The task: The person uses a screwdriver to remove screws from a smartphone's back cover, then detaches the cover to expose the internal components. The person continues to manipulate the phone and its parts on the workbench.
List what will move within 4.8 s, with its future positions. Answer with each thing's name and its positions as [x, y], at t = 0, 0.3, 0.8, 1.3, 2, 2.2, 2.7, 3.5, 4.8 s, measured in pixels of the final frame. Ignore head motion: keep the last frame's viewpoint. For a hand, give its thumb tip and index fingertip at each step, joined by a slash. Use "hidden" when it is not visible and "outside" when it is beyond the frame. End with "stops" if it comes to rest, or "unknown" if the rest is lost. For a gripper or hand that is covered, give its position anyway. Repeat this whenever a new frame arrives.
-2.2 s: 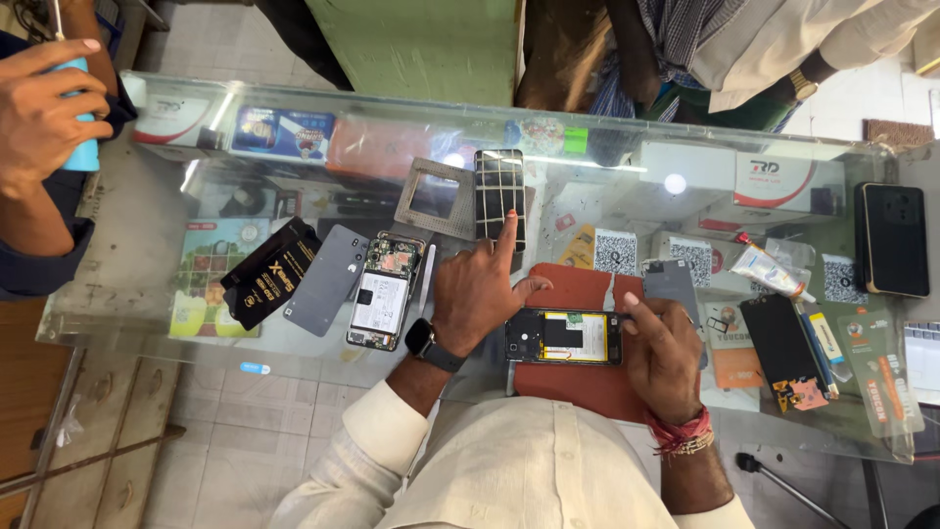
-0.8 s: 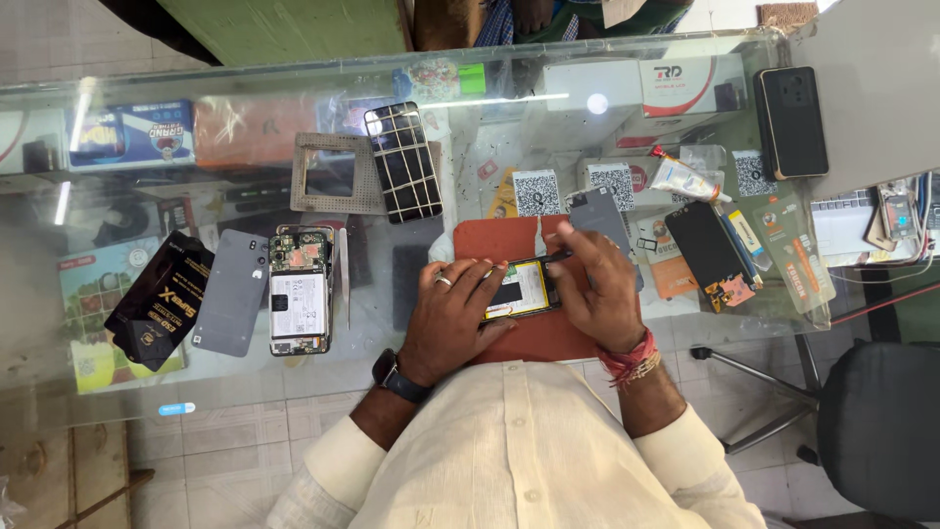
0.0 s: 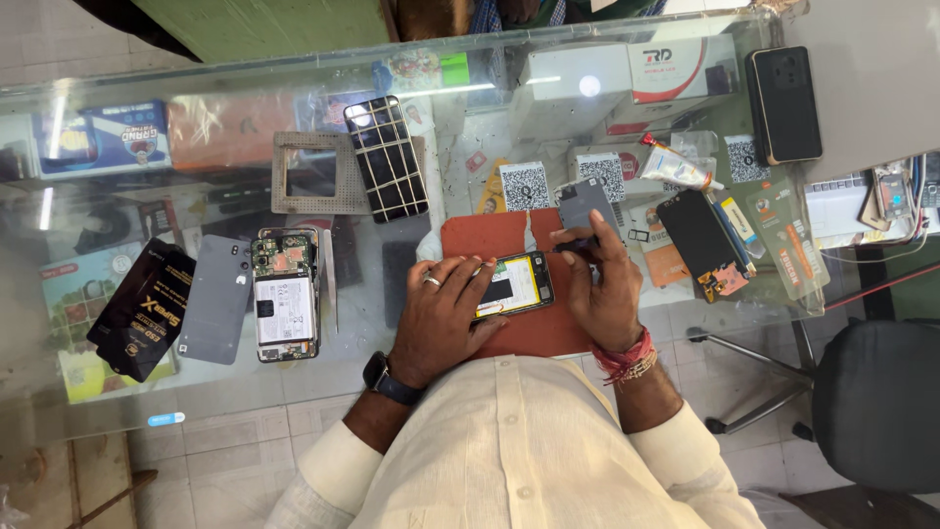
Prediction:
opened black smartphone with yellow-edged battery: [496, 287] [497, 284] [488, 281] [509, 293] [517, 280] [527, 284] [514, 294] [418, 303] [488, 352]
small black precision screwdriver: [576, 244] [566, 243] [538, 246] [568, 258] [573, 257] [574, 257] [578, 257] [498, 260] [566, 316]
left hand: [504, 323]/[488, 263] [504, 318]/[491, 258] [494, 317]/[480, 254] [510, 324]/[496, 266] [522, 309]/[509, 252] [536, 312]/[524, 254] [520, 329]/[504, 267] [437, 348]/[414, 326] [472, 400]/[473, 354]
right hand: [572, 249]/[596, 210] [562, 250]/[574, 216] [524, 257]/[531, 216] [571, 259]/[562, 226] [572, 251]/[574, 225] [585, 259]/[598, 238] [578, 262]/[588, 239] [512, 253]/[503, 237] [561, 321]/[576, 292]

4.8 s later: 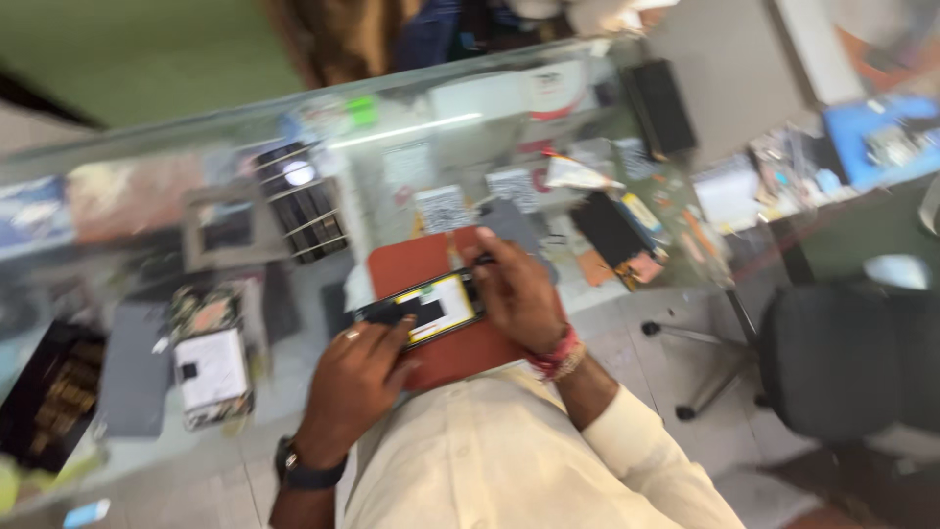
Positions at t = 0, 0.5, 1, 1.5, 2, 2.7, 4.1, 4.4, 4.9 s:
opened black smartphone with yellow-edged battery: [420, 313] [445, 292] [476, 270] [461, 293] [414, 310] [414, 310] [419, 296] [419, 298] [412, 286]
small black precision screwdriver: [482, 260] hidden hidden hidden hidden [456, 260] [461, 248] [459, 244] [449, 231]
left hand: [416, 367]/[409, 321] [440, 336]/[427, 280] [419, 287]/[390, 252] [454, 349]/[451, 302] [368, 324]/[340, 280] [402, 341]/[383, 289] [430, 333]/[418, 264] [434, 337]/[406, 260] [420, 328]/[400, 254]
right hand: [482, 270]/[483, 232] [487, 255]/[491, 219] [513, 243]/[505, 203] [513, 255]/[509, 228] [484, 270]/[469, 241] [461, 267]/[454, 229] [467, 251]/[458, 215] [465, 250]/[454, 211] [447, 240]/[447, 195]

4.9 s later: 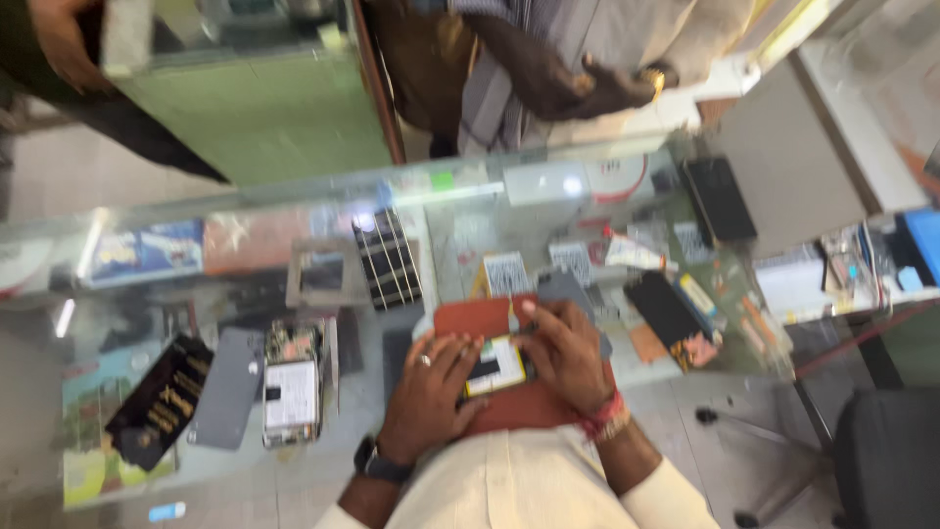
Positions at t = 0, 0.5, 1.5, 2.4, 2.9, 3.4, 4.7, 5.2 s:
small black precision screwdriver: [526, 332] [543, 324] [534, 341] [522, 342] [534, 331] [532, 333] [508, 340] [508, 342]
left hand: [489, 411]/[479, 344] [511, 397]/[504, 343] [512, 387]/[503, 345] [507, 383]/[507, 357] [508, 380]/[505, 354] [496, 388]/[495, 360] [486, 385]/[496, 366] [488, 382]/[497, 364]
right hand: [522, 338]/[529, 304] [543, 329]/[552, 294] [526, 343]/[537, 322] [520, 352]/[517, 324] [531, 342]/[533, 308] [530, 341]/[540, 304] [511, 348]/[501, 325] [509, 346]/[501, 320]

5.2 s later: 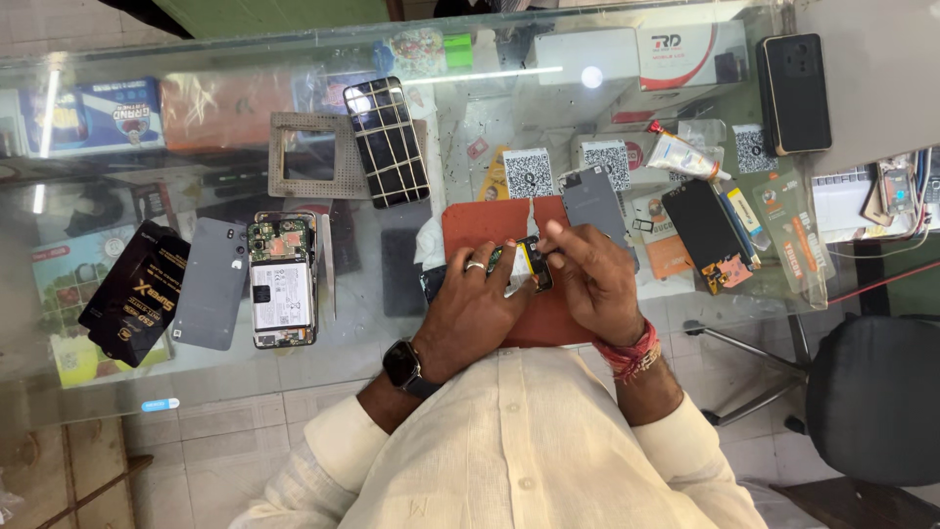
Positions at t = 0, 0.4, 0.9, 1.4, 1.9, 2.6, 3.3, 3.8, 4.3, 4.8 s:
opened black smartphone with yellow-edged battery: [486, 275] [486, 278] [488, 278] [490, 273] [496, 267] [499, 269] [501, 285] [509, 283] [502, 280] [497, 270]
small black precision screwdriver: [552, 250] [550, 257] [550, 257] [553, 252] [597, 246] [599, 254] [604, 235] [621, 264] [582, 271] [572, 256]
left hand: [517, 295]/[529, 275] [517, 298]/[531, 276] [520, 297]/[535, 272] [524, 293]/[536, 272] [529, 288]/[540, 260] [535, 287]/[545, 259] [553, 230]/[549, 234] [543, 274]/[547, 236] [535, 308]/[527, 255] [533, 298]/[534, 253]
right hand: [551, 254]/[549, 221] [554, 265]/[550, 231] [551, 266]/[547, 227] [558, 256]/[554, 223] [589, 251]/[613, 213] [588, 256]/[617, 222] [591, 238]/[627, 209] [605, 266]/[647, 235] [566, 273]/[595, 248] [556, 267]/[570, 233]

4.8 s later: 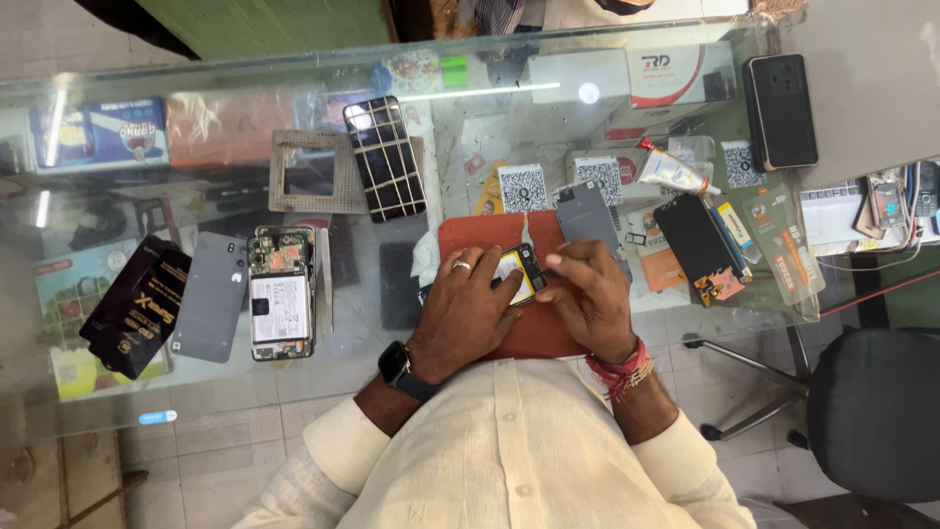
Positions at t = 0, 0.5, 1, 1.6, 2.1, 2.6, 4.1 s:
small black precision screwdriver: [554, 273] [565, 271] [558, 275] [560, 271] [569, 259] [568, 256] [568, 281]
left hand: [519, 314]/[519, 271] [528, 273]/[526, 264] [536, 266]/[533, 263] [534, 252]/[529, 251] [526, 219]/[525, 215] [524, 241]/[519, 243] [525, 255]/[527, 251]
right hand: [539, 284]/[551, 252] [568, 273]/[565, 243] [556, 281]/[561, 256] [551, 275]/[560, 249] [567, 263]/[572, 234] [557, 264]/[561, 237] [567, 289]/[561, 269]

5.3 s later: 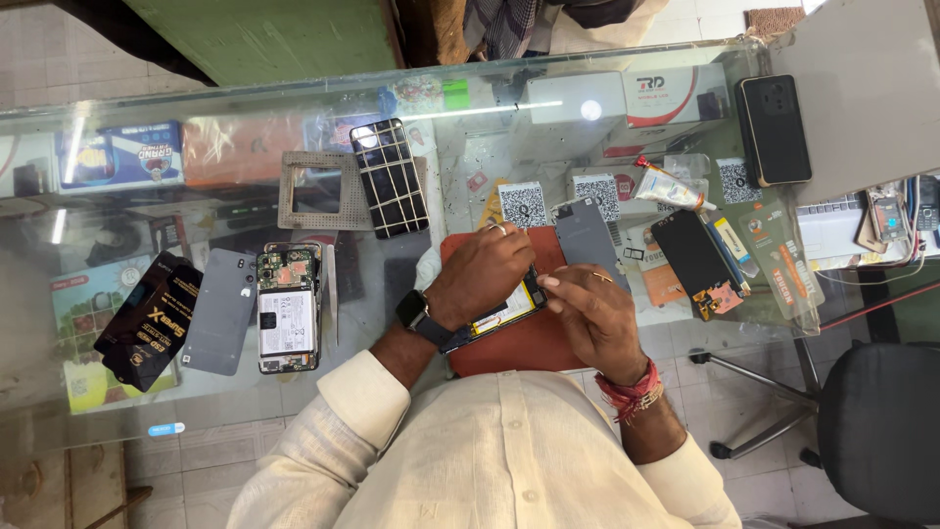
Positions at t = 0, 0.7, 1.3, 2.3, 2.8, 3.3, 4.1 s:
small black precision screwdriver: [549, 287] [544, 305] [554, 289] [563, 303] [599, 297] [595, 318] [591, 314]
left hand: [522, 265]/[516, 268] [524, 276]/[517, 275] [522, 276]/[519, 272] [529, 339]/[539, 310] [544, 314]/[550, 298] [551, 297]/[546, 297] [547, 296]/[544, 296]
right hand: [552, 298]/[549, 279] [547, 309]/[544, 294] [563, 295]/[555, 268] [552, 304]/[568, 281] [596, 302]/[623, 276] [584, 319]/[608, 297] [582, 315]/[605, 297]

